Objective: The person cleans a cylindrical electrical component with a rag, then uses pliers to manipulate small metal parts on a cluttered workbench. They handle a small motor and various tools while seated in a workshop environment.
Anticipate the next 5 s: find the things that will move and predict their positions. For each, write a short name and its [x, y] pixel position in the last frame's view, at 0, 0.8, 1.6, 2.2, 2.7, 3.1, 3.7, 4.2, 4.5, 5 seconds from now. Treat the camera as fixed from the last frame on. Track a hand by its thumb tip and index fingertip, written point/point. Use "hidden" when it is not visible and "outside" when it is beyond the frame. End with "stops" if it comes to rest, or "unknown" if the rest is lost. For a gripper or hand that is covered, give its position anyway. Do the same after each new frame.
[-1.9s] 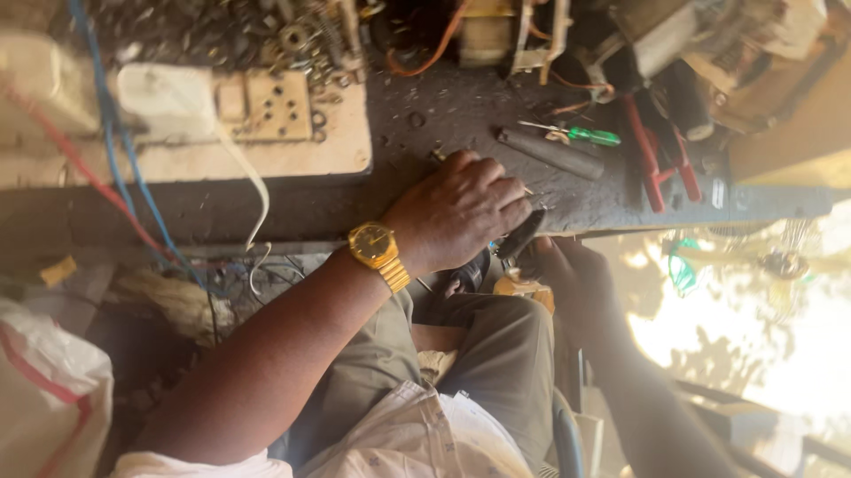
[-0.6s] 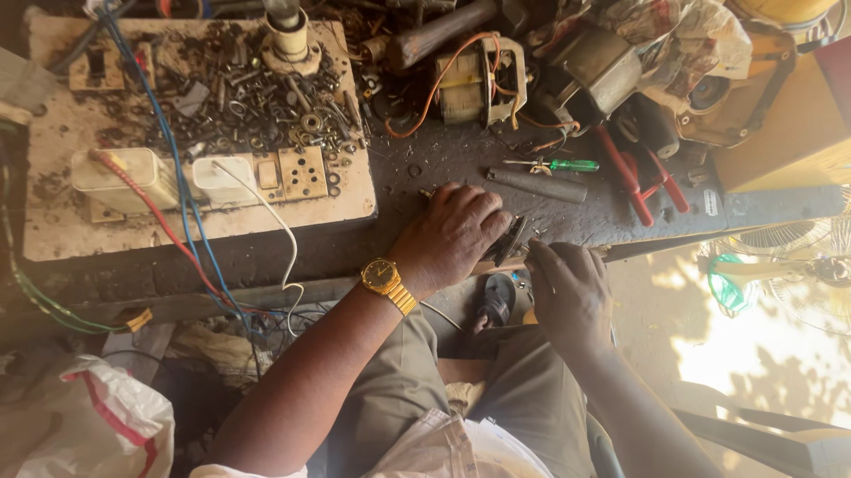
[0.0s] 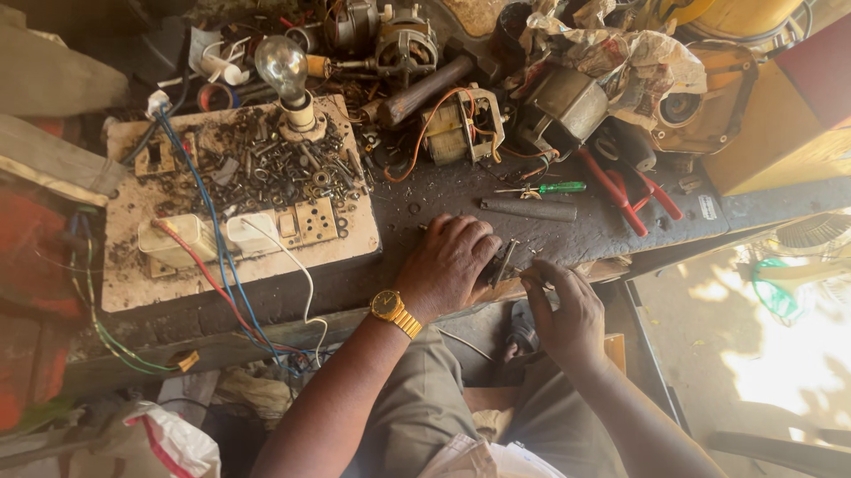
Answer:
small dark abrasive rag: [531, 278] [530, 278] [516, 285] hidden hidden hidden [518, 289] [520, 305] hidden hidden
left hand: [489, 280]/[496, 241] [486, 282]/[495, 237] [476, 264]/[489, 233] [475, 254]/[492, 235] [475, 261]/[487, 241] [471, 260]/[484, 240] stops
right hand: [528, 279]/[536, 261] [526, 283]/[529, 265] [518, 275]/[515, 284] [521, 284]/[524, 285] [514, 287]/[519, 281] [519, 286]/[521, 283] [517, 279]/[516, 288] [517, 279]/[512, 295] [518, 283]/[519, 294] [513, 270]/[512, 294]

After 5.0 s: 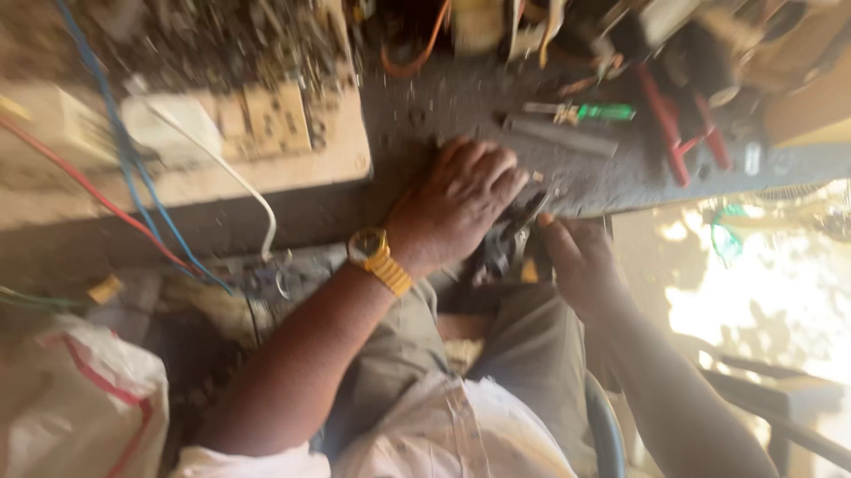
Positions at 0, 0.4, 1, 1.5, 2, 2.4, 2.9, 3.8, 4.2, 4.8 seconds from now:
motor rotor with disc and shaft: [521, 207] [526, 202] [542, 179] [520, 185] [529, 186] [519, 190] [521, 192] [517, 190] [523, 183] [516, 157]
long grey folded sandpaper strip: [561, 135] [561, 135] [561, 135] [561, 135] [561, 135] [580, 121] [645, 123] [754, 126] stops
left hand: [501, 192]/[519, 172] [506, 202]/[541, 166] [517, 195]/[573, 149] [511, 203]/[545, 151] [511, 208]/[556, 155] [504, 209]/[546, 157] [505, 209]/[543, 158] [500, 208]/[540, 154] [506, 186]/[532, 154] [494, 149]/[521, 122]
right hand: [548, 216]/[538, 242] [611, 264]/[596, 265] [560, 298]/[546, 286] [626, 219]/[621, 213] [613, 140]/[619, 109] [595, 161]/[608, 135] [810, 236]/[810, 223] [846, 197]/outside [586, 252]/[592, 237] [565, 256]/[569, 245]

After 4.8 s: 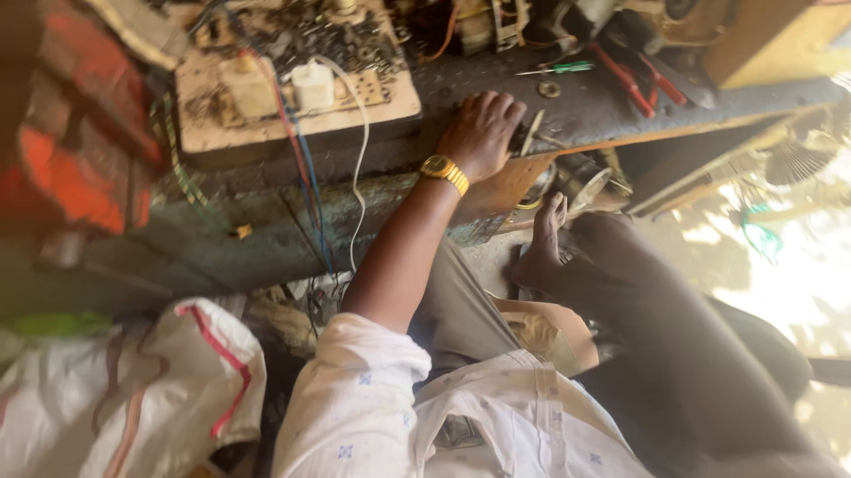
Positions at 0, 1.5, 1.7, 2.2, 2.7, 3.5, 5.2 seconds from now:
motor rotor with disc and shaft: [519, 131] [519, 143] [520, 146] [527, 140] [525, 137] [523, 138] [493, 132]
small dark abrasive rag: hidden hidden [507, 246] [586, 182] [551, 146] [580, 236] [578, 301]
left hand: [502, 129]/[518, 105] [516, 165]/[531, 106] [519, 168]/[530, 108] [516, 148]/[525, 108] [513, 138]/[521, 110] [509, 153]/[521, 107] [485, 151]/[490, 107]
right hand: [571, 221]/[573, 215] [493, 264]/[493, 251] [505, 251]/[507, 238] [579, 192]/[578, 178] [544, 150]/[551, 131] [563, 238]/[571, 222] [567, 307]/[571, 295]

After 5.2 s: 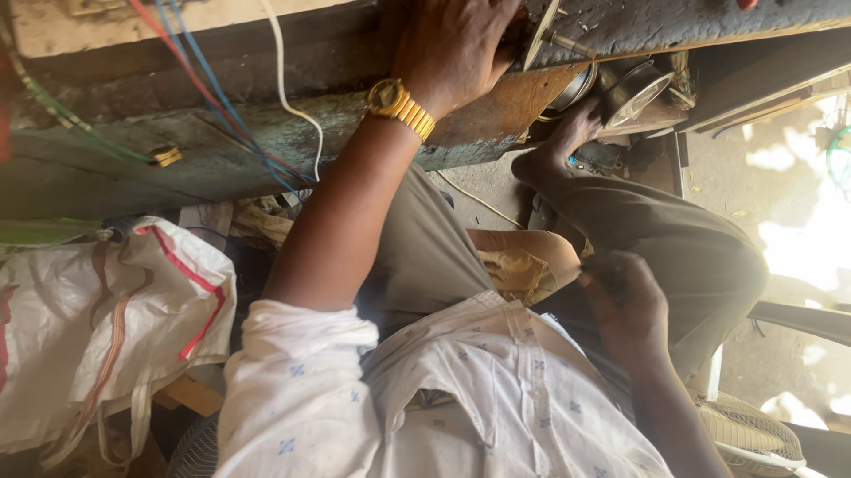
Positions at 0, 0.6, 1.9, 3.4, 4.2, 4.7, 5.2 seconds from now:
motor rotor with disc and shaft: [521, 29] [524, 66] [570, 46] [549, 49] stops
small dark abrasive rag: [602, 272] [605, 191] hidden hidden hidden hidden hidden
left hand: [508, 59]/outside [511, 96]/[530, 6] [556, 60]/[563, 2] [541, 56]/[544, 6] [531, 55]/[541, 14] stops
right hand: [586, 278]/[594, 263] [593, 201]/[597, 182] [564, 92]/[576, 67] [589, 93]/[591, 86] [586, 77]/[588, 66] [591, 83]/[594, 83] [591, 80]/[597, 94]

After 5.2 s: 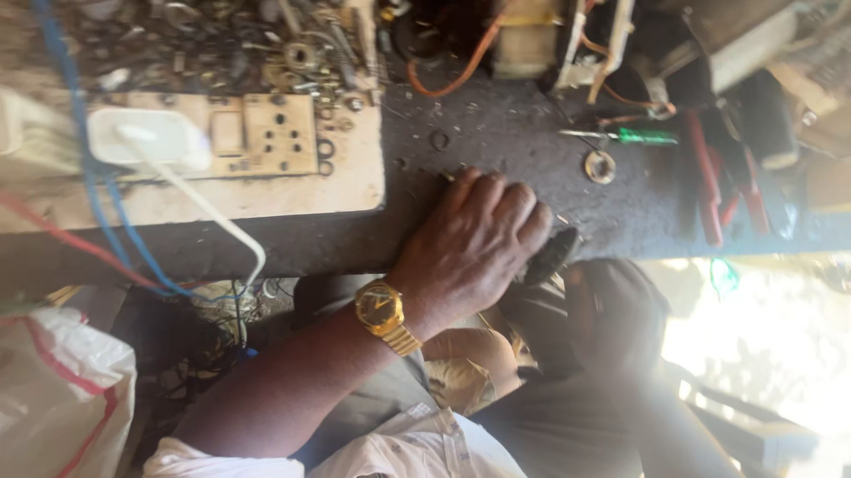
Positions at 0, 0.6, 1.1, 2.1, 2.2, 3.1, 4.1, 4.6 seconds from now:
small dark abrasive rag: hidden [566, 292] [565, 285] [579, 276] [576, 276] hidden hidden hidden
right hand: [574, 266]/[576, 274] [572, 285]/[572, 278] [572, 265]/[560, 287] [569, 275]/[581, 252] [573, 273]/[580, 247] [571, 269]/[571, 252] [569, 268]/[570, 265] [567, 257]/[563, 268]

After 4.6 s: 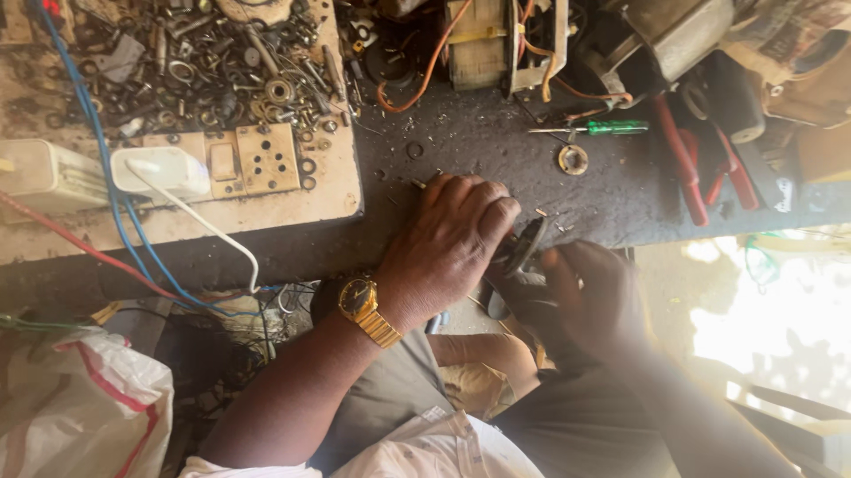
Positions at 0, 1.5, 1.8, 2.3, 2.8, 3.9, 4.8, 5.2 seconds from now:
small dark abrasive rag: hidden [547, 266] [556, 276] [573, 294] [596, 324] [567, 251] [552, 253] [547, 265]
left hand: [490, 230]/[509, 208] [496, 226]/[516, 201] [497, 230]/[521, 202] [495, 261]/[525, 202] [502, 238]/[530, 203] [505, 244]/[523, 200] [489, 225]/[519, 190] [491, 226]/[516, 191]
right hand: [553, 253]/[552, 265] [549, 262]/[548, 259] [545, 267]/[555, 255] [571, 293]/[583, 276] [596, 329]/[604, 307] [562, 257]/[568, 232] [554, 251]/[552, 246] [548, 251]/[542, 255]

